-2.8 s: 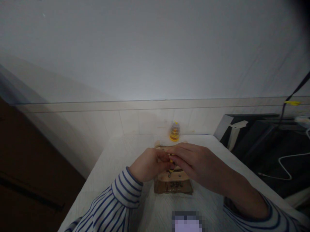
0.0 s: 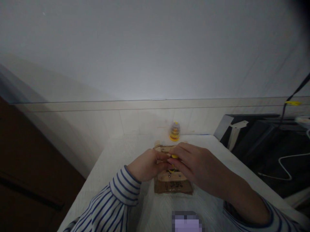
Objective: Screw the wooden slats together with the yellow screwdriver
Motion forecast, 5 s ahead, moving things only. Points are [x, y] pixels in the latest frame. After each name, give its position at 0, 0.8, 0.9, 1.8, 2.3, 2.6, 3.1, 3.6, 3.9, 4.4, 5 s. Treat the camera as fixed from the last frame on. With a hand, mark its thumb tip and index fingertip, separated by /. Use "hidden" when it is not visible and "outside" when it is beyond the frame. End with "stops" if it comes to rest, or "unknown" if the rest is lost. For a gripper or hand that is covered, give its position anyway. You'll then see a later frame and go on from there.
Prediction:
right hand: [171, 160]/[170, 159] [171, 160]/[170, 157] [170, 160]/[168, 155] [172, 160]/[170, 157] [170, 162]/[172, 160] [170, 161]/[169, 157] [174, 159]/[166, 150] [176, 159]/[167, 157] [175, 158]/[167, 157] [173, 160]/[172, 158] [172, 159]/[171, 157]

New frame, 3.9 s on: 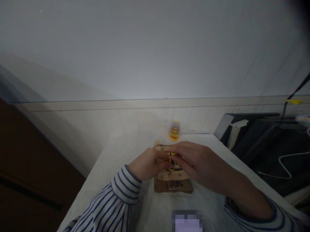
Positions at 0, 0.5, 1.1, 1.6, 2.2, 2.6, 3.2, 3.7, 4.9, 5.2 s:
right hand: [175, 157]/[168, 156] [173, 159]/[172, 157] [173, 158]/[171, 156] [174, 159]/[165, 149] [174, 157]/[168, 155] [172, 161]/[171, 155] [171, 160]/[171, 156] [172, 159]/[166, 150] [169, 161]/[172, 157] [170, 160]/[172, 156]

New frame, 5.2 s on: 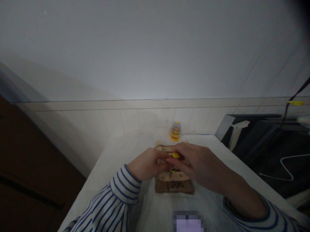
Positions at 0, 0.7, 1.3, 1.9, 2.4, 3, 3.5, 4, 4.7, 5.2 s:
left hand: [175, 168]/[180, 165] [174, 167]/[175, 167] [173, 166]/[179, 168] [173, 166]/[179, 168] [175, 168]/[180, 164] [174, 166]/[174, 165] [175, 167]/[173, 166] [174, 167]/[176, 165] stops
right hand: [170, 160]/[172, 157] [176, 160]/[166, 152] [174, 160]/[169, 157] [172, 161]/[171, 158] [172, 160]/[171, 157] [173, 159]/[166, 149] [173, 159]/[165, 154] [172, 158]/[169, 157] [172, 159]/[171, 158] [172, 160]/[168, 155]

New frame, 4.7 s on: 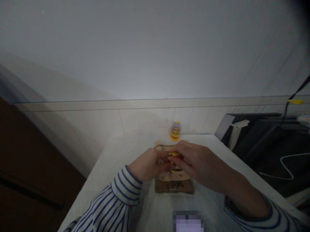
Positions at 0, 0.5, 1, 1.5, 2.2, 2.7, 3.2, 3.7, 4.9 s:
left hand: [173, 166]/[179, 165] [175, 168]/[177, 165] [173, 168]/[172, 168] [173, 168]/[177, 168] [173, 167]/[179, 167] [174, 168]/[177, 166] [174, 168]/[176, 167] [174, 167]/[181, 168] [174, 168]/[174, 168]
right hand: [172, 159]/[171, 158] [172, 159]/[168, 155] [176, 159]/[164, 150] [173, 159]/[167, 154] [172, 160]/[170, 155] [171, 160]/[167, 150] [173, 160]/[163, 152] [172, 162]/[169, 155] [175, 160]/[163, 152]

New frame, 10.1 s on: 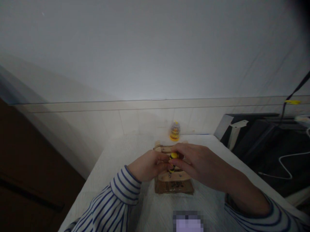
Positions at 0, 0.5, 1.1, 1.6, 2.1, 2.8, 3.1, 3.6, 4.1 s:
right hand: [173, 162]/[169, 155] [171, 162]/[169, 154] [173, 160]/[162, 154] [171, 161]/[167, 156] [170, 162]/[170, 158] [172, 159]/[163, 150] [172, 158]/[165, 156] [170, 161]/[169, 158] [171, 162]/[168, 157]

